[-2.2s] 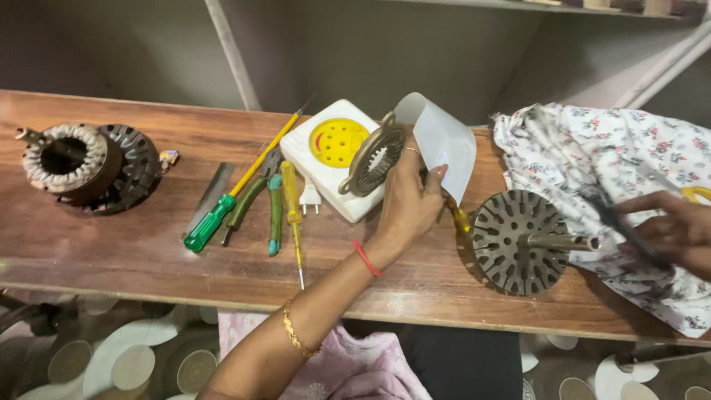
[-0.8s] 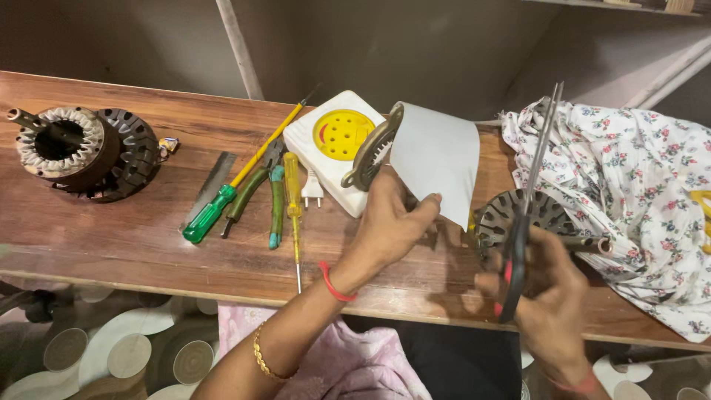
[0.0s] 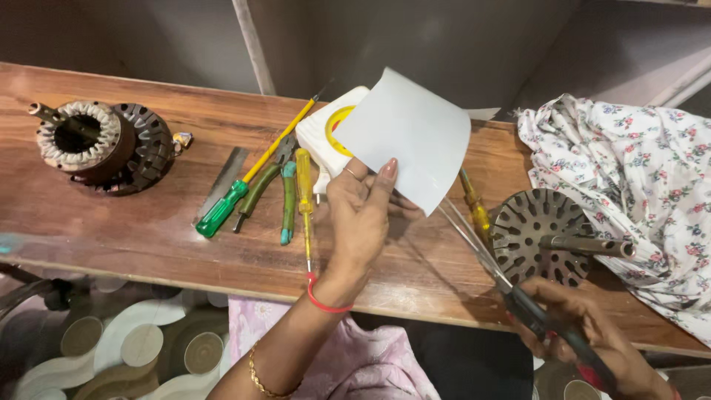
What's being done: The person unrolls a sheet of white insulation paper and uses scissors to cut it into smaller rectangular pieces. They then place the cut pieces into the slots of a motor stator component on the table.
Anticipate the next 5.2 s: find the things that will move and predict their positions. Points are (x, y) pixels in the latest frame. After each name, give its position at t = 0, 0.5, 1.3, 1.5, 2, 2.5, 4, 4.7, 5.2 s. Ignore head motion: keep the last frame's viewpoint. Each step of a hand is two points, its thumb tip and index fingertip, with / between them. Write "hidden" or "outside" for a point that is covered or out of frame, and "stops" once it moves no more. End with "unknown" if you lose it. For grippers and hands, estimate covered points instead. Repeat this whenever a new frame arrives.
roll of white insulation paper: (409, 138) (417, 152) (416, 157) (418, 157) (418, 154) (420, 156) (431, 163) (454, 159) (457, 163)
black and red scissors: (515, 298) (494, 285) (481, 273) (482, 272) (481, 270) (485, 273) (501, 270) (549, 299) (551, 330)
left hand: (392, 162)/(399, 154) (400, 176)/(412, 188) (392, 187)/(399, 211) (393, 185)/(394, 216) (391, 182)/(399, 210) (386, 179)/(398, 211) (385, 174)/(379, 165) (432, 204)/(447, 178) (427, 182)/(421, 173)
right hand: (551, 343)/(516, 309) (520, 337)/(493, 287) (542, 300)/(481, 278) (528, 319)/(483, 275) (508, 309)/(482, 284) (511, 318)/(491, 283) (517, 308)/(506, 284) (603, 328)/(540, 324) (553, 378)/(550, 319)

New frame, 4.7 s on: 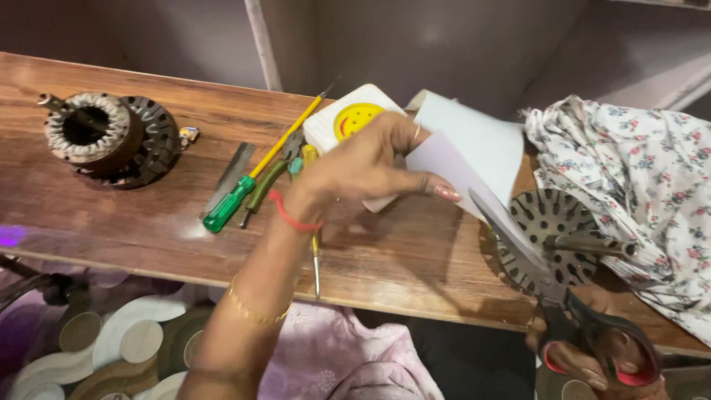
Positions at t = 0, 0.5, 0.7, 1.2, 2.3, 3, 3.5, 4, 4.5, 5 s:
roll of white insulation paper: (469, 153) (471, 158) (474, 150) (481, 138) (479, 139) (481, 139) (482, 141) (482, 142) (482, 142) (486, 137)
black and red scissors: (555, 298) (555, 329) (548, 325) (517, 295) (519, 305) (507, 304) (499, 300) (496, 294) (499, 290) (524, 259)
left hand: (445, 199)/(461, 172) (440, 176)/(433, 167) (437, 177)/(431, 169) (440, 200)/(424, 180) (451, 220)/(443, 209) (452, 226)/(454, 212) (458, 242)/(434, 229) (467, 251)/(460, 236) (468, 244)/(456, 230) (462, 225)/(454, 207)
right hand: (610, 327)/(546, 322) (557, 377)/(555, 318) (548, 371)/(555, 313) (527, 348)/(520, 294) (520, 361)/(521, 294) (506, 352)/(515, 301) (503, 344)/(512, 295) (495, 341)/(499, 295) (495, 335)/(497, 299) (552, 284)/(517, 289)

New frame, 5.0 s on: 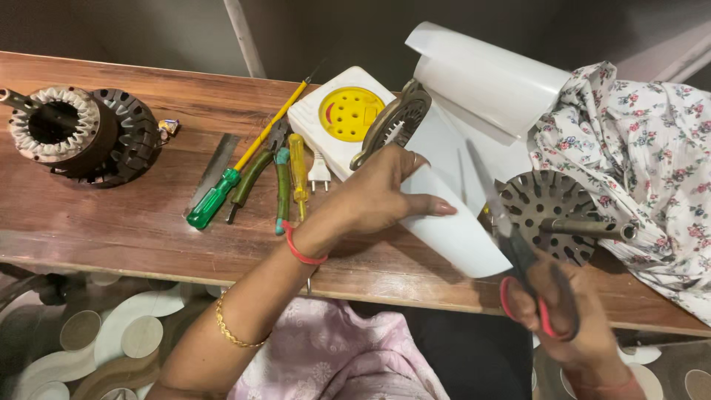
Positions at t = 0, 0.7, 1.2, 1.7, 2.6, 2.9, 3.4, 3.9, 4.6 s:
roll of white insulation paper: (472, 120) (473, 122) (472, 135) (478, 133) stops
black and red scissors: (515, 244) (543, 208) (537, 211) (533, 276) (516, 275) (515, 276) (514, 278) (517, 285) (510, 283)
left hand: (450, 213)/(442, 195) (455, 219)/(428, 204) (404, 207)/(407, 175) (400, 207)/(407, 164) (400, 211)/(409, 165) (400, 211)/(409, 166) (397, 211)/(407, 167) (400, 214)/(410, 176) (407, 220)/(420, 185)
right hand: (544, 269)/(509, 275) (497, 265)/(512, 226) (502, 263)/(517, 228) (543, 335)/(547, 277) (525, 333)/(520, 271) (523, 338)/(519, 269) (528, 335)/(520, 272) (531, 336)/(525, 283) (524, 338)/(518, 282)

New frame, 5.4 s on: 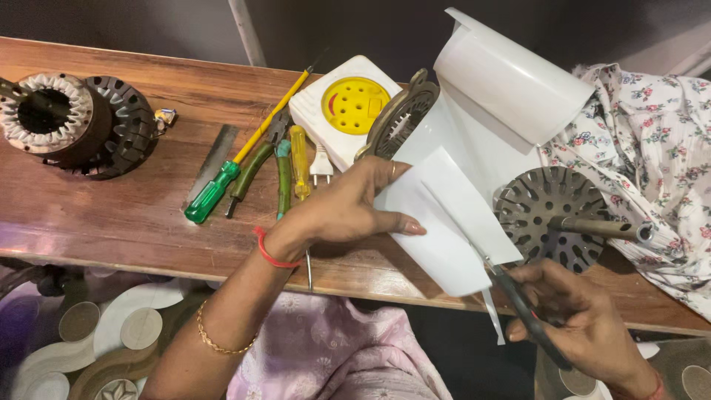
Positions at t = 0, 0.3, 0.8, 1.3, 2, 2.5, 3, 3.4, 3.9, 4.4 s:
roll of white insulation paper: (487, 129) (491, 130) (494, 127) (493, 124) (495, 126) (496, 126) (496, 126) (512, 113) stops
black and red scissors: (499, 276) (500, 280) (496, 272) (491, 272) (495, 270) (494, 268) (495, 266) (501, 266) (557, 220) (467, 172)
rectangular white paper piece: hidden hidden hidden hidden hidden hidden (503, 225) (499, 234) (454, 231) (449, 247)
left hand: (421, 236)/(433, 200) (427, 243)/(439, 209) (434, 250)/(448, 206) (456, 206)/(441, 204) (460, 201)/(454, 204) (462, 204)/(455, 201) (461, 206)/(458, 196) (464, 210)/(456, 198) (417, 210)/(409, 206) (448, 207)/(444, 202)
right hand: (512, 324)/(507, 280) (511, 326)/(510, 280) (507, 314)/(507, 280) (522, 311)/(511, 286) (515, 312)/(511, 286) (517, 302)/(516, 282) (522, 303)/(518, 276) (516, 309)/(526, 285) (537, 248)/(560, 222) (451, 190)/(478, 198)

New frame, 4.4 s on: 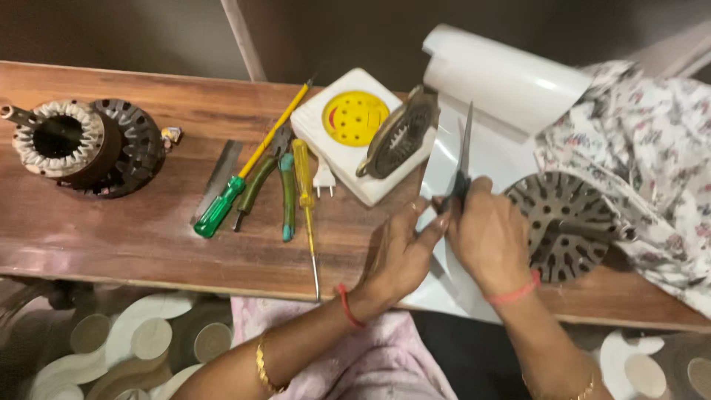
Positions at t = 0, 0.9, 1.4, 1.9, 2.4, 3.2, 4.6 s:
roll of white insulation paper: (489, 120) (489, 120) (489, 120) (489, 120) (516, 104) (521, 113) (518, 117)
black and red scissors: (460, 183) (499, 194) stops
bare slotted stator with shaft: (558, 226) (557, 214) (705, 151) (637, 173) (642, 189) stops
rectangular white paper piece: (447, 256) (463, 239) (493, 249) (492, 270) (447, 240) (443, 248) (457, 229)
screwdriver with thick amber handle: hidden hidden hidden hidden hidden (444, 156) (426, 263)
left hand: (443, 216)/(440, 211) (454, 205)/(437, 195) (487, 206)/(473, 184) (495, 224)/(475, 206) (446, 222)/(427, 228) (431, 228)/(410, 246) (430, 210)/(429, 206)
right hand: (446, 199)/(473, 205) (590, 192)/(587, 197) (675, 95)/(672, 101) (557, 206)/(566, 193) (441, 163)/(442, 137) (461, 164)/(472, 163) (454, 154)/(445, 149)

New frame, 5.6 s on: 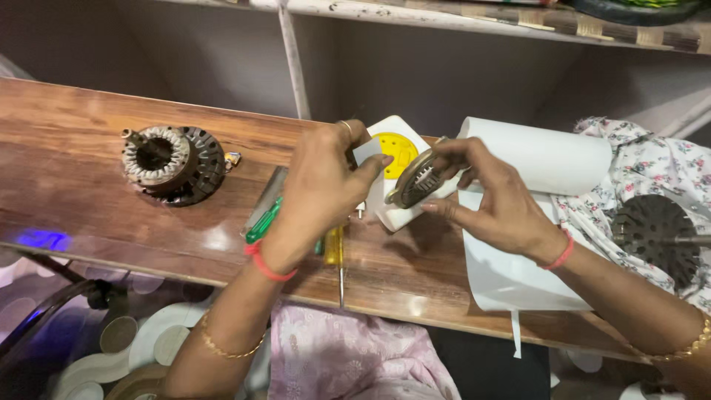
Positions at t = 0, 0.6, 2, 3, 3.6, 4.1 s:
rectangular white paper piece: (367, 153) (464, 152) (472, 240) (469, 252) (460, 243) (464, 237)
left hand: (389, 158)/(371, 154) (455, 172)/(450, 160) (453, 238)/(443, 212) (447, 248)/(440, 242) (444, 252)/(440, 225) (436, 227)/(436, 221)
right hand: (428, 210)/(437, 154) (465, 179)/(456, 171) (466, 264)/(468, 219) (461, 269)/(458, 237) (462, 250)/(461, 235) (451, 242)/(451, 222)

